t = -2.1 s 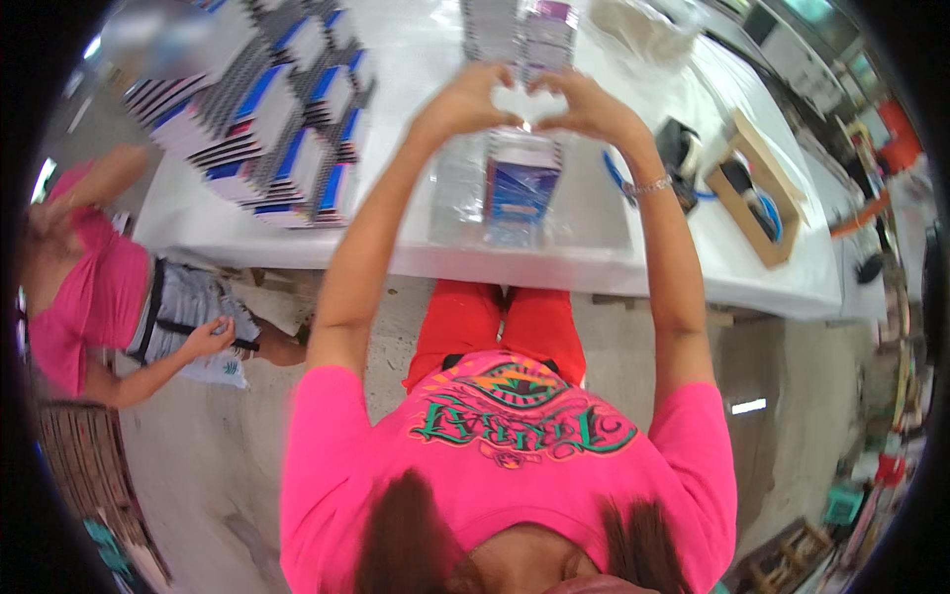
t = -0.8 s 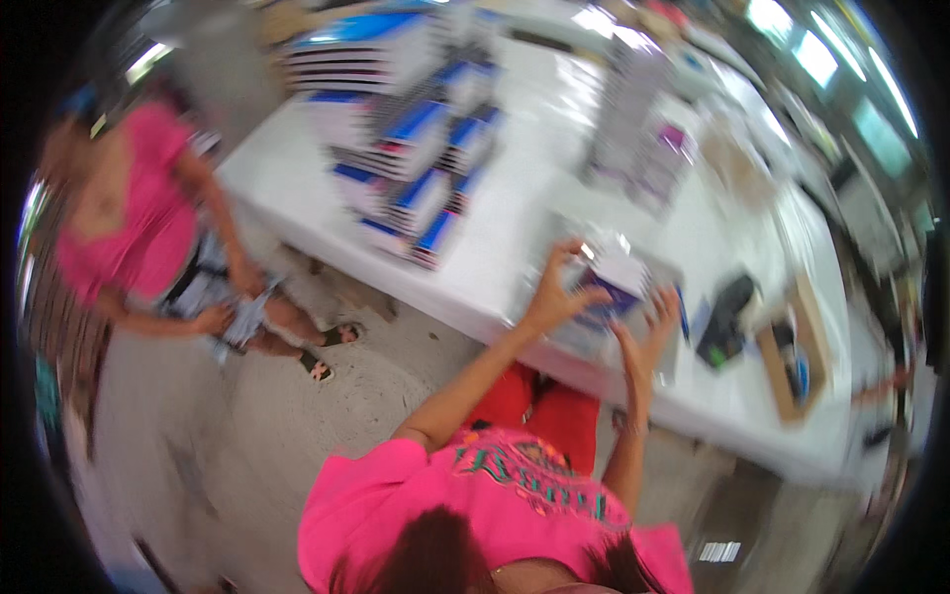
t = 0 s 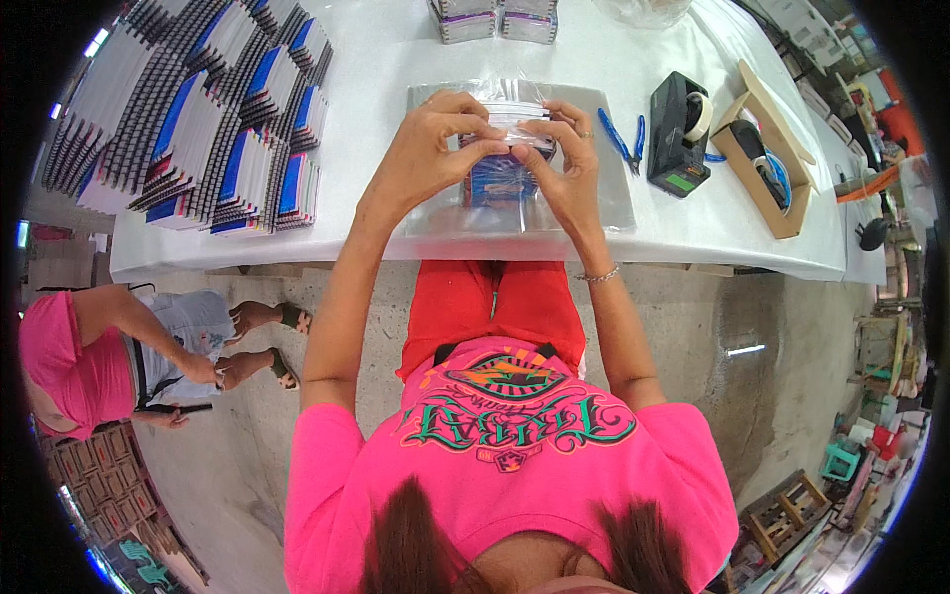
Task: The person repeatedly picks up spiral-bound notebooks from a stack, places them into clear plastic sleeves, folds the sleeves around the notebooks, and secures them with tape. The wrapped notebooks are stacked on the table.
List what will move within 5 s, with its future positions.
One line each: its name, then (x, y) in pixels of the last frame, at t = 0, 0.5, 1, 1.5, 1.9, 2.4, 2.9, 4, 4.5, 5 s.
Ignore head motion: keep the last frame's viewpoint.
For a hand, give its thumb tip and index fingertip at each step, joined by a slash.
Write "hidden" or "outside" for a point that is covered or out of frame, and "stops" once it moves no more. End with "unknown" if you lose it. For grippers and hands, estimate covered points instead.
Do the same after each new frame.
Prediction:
piece of clear tape: hidden hidden hidden hidden hidden hidden (703, 156) (520, 124) (514, 130) hidden
left hand: (494, 150)/(499, 132) (508, 124)/(502, 114) (500, 114)/(499, 100) (505, 119)/(506, 112) (505, 146)/(509, 124) (501, 144)/(507, 131) (513, 140)/(508, 134) (505, 144)/(507, 138) (499, 162)/(526, 114) (506, 175)/(476, 93)
right hand: (512, 154)/(524, 128) (524, 127)/(528, 108) (526, 117)/(511, 103) (523, 158)/(518, 115) (527, 157)/(524, 128) (659, 132)/(675, 124) (705, 151)/(702, 159) (523, 125)/(528, 147) (519, 135)/(537, 180) (536, 157)/(585, 131)

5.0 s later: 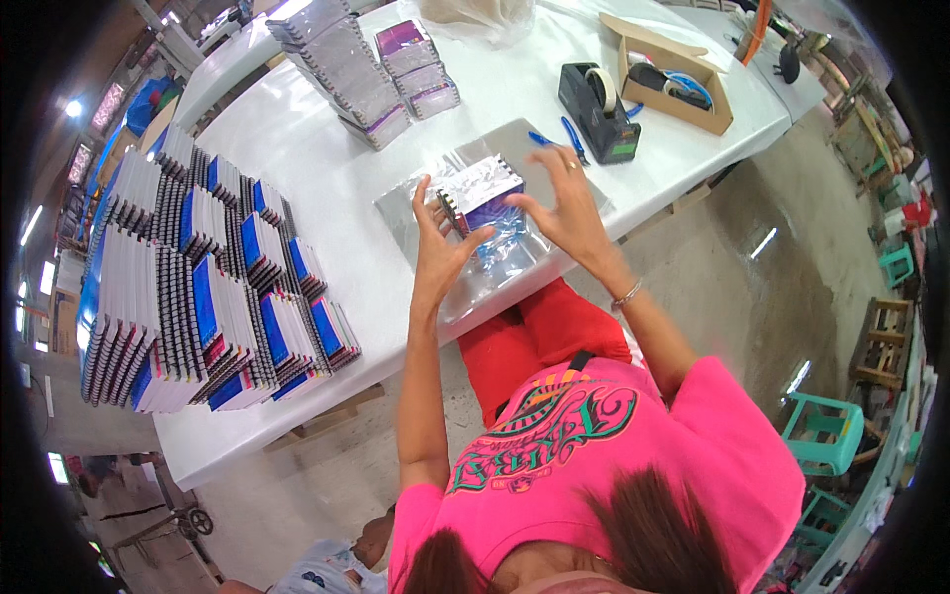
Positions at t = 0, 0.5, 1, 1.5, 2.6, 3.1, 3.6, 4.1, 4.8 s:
plastic-wrapped bundle of blue and purple spiral notebooks: (484, 200) (485, 139) (384, 30) (385, 32) (385, 32) (385, 32) hidden hidden hidden
stack of spiral notebooks with blue cover and white label: (119, 319) (119, 319) (119, 319) (119, 319) (113, 305) (309, 167) (473, 195) (483, 203) (485, 195)
left hand: (496, 228)/(432, 178) (492, 265)/(458, 236) (490, 265)/(468, 250) (474, 259)/(460, 248) (180, 350)/(145, 369) (306, 273)/(308, 190) (499, 223)/(465, 200) (510, 222)/(446, 197) (491, 198)/(465, 196)
right hand: (509, 201)/(532, 159) (492, 124)/(450, 103) (407, 36)/(382, 20) (116, 164)/(151, 186) (98, 250)/(136, 219) (402, 111)/(382, 94) (512, 213)/(487, 151) (513, 229)/(489, 179) (507, 197)/(495, 174)

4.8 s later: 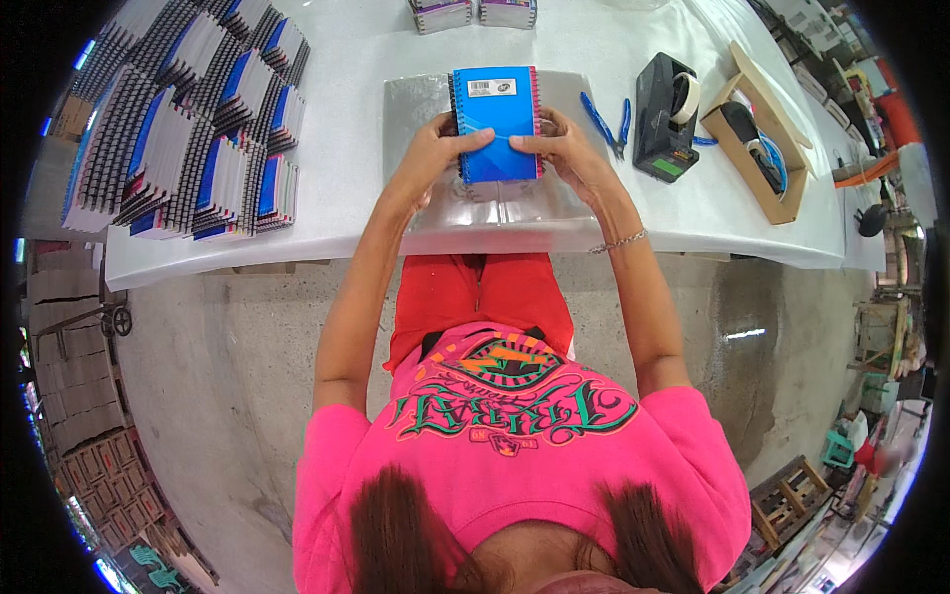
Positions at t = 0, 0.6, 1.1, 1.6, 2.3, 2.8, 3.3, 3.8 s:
left hand: (496, 133)/(478, 119) (489, 129)/(475, 132) (446, 129)/(410, 129) (422, 146)/(385, 131) (416, 139)/(385, 125) (410, 133)/(399, 119) (412, 132)/(404, 122) (421, 126)/(391, 115)
right hand: (515, 141)/(522, 113) (507, 136)/(507, 133) (550, 134)/(569, 120) (581, 157)/(594, 139) (573, 132)/(601, 105) (580, 128)/(586, 83) (575, 130)/(569, 82) (575, 115)/(578, 120)

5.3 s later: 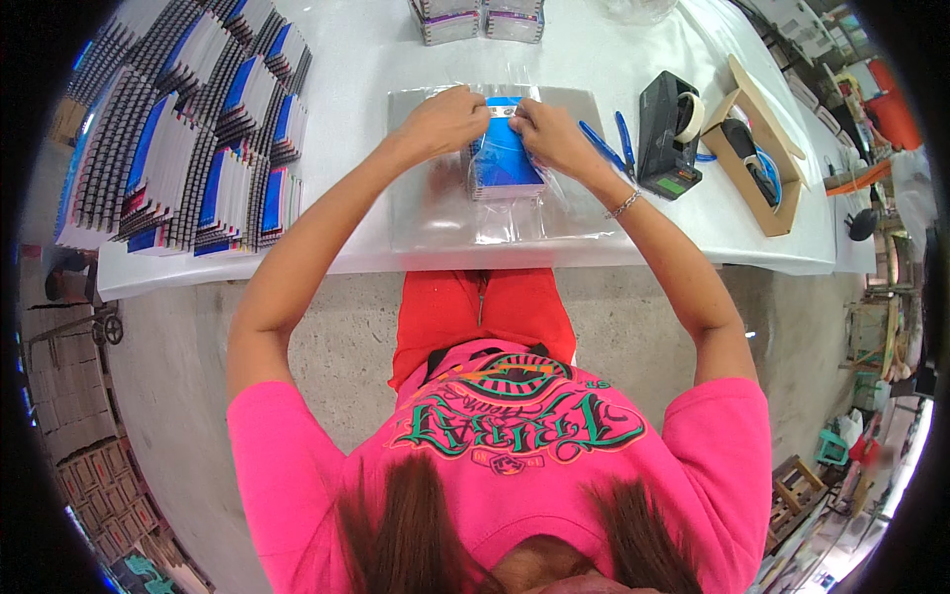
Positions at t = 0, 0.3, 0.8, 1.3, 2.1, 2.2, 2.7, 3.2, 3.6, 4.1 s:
piece of clear tape: hidden hidden hidden hidden hidden hidden hidden (692, 155) (684, 200) (502, 128)
left hand: (480, 116)/(475, 117) (483, 156)/(486, 117) (506, 171)/(497, 114) (519, 175)/(509, 115) (506, 150)/(496, 103) (498, 151)/(491, 117) stops
right hand: (512, 122)/(520, 121) (516, 121)/(520, 123) (515, 122)/(519, 124) (508, 119)/(515, 119) (511, 160)/(501, 103) (508, 161)/(500, 103) (701, 151)/(692, 162) (698, 160)/(693, 163) (686, 201)/(685, 207) (502, 131)/(514, 134)

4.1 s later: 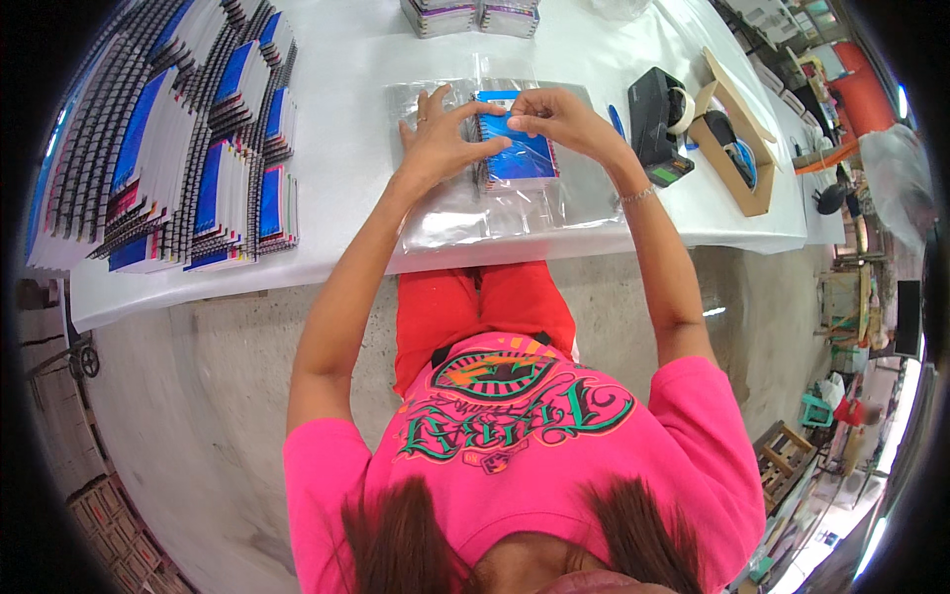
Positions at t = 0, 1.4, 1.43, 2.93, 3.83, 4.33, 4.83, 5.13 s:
stack of spiral notebooks with blue cover and white label: (518, 141) (533, 127) (532, 127) (517, 140) (515, 145) stops
clear plastic wrapping sheet: (518, 148) (536, 134) (535, 133) (517, 146) (516, 145) stops
left hand: (506, 151)/(493, 111) (528, 135)/(464, 69) (523, 138)/(462, 73) (518, 153)/(469, 96) (510, 118)/(500, 108) (506, 100)/(493, 71) (500, 98)/(503, 89) (493, 106)/(500, 101)
right hand: (509, 124)/(519, 127) (556, 143)/(582, 81) (550, 145)/(577, 84) (538, 154)/(573, 100) (533, 112)/(526, 100) (531, 103)/(512, 75) (530, 98)/(513, 90) (531, 110)/(514, 98)

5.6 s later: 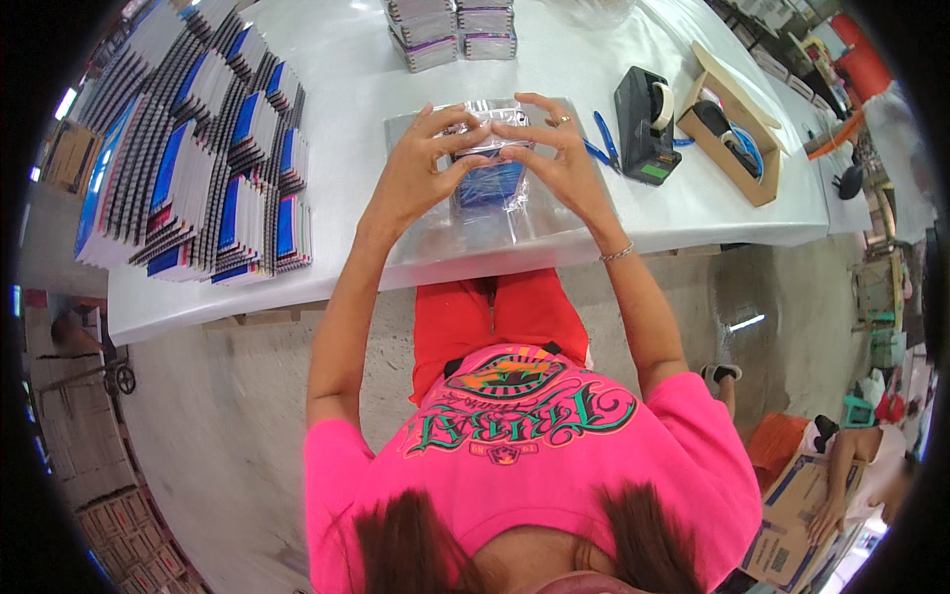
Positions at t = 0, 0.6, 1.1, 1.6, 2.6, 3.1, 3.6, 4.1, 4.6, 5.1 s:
stack of spiral notebooks with blue cover and white label: (488, 160) (495, 155) (492, 156) (494, 154) (486, 155) (490, 156) (492, 167) (499, 125) (483, 153) (489, 171)
clear plastic wrapping sheet: (490, 166) (495, 164) (492, 165) (494, 163) (484, 161) (489, 163) (490, 177) (502, 121) (483, 148) (488, 166)
piece of clear tape: hidden hidden (682, 141) (651, 182) (498, 146) (491, 150) hidden hidden hidden hidden
left hand: (479, 158)/(490, 136) (489, 156)/(494, 144) (488, 154)/(486, 143) (488, 158)/(490, 153) (490, 165)/(493, 135) (486, 180)/(500, 124) (535, 170)/(543, 97) (469, 165)/(431, 116) (496, 190)/(446, 133) (462, 159)/(463, 142)
right hand: (509, 156)/(502, 128) (677, 137)/(675, 144) (688, 134)/(684, 147) (650, 175)/(648, 187) (502, 143)/(509, 162) (491, 151)/(513, 172) (469, 238)/(485, 237) (506, 166)/(512, 108) (502, 195)/(501, 128) (538, 135)/(537, 127)

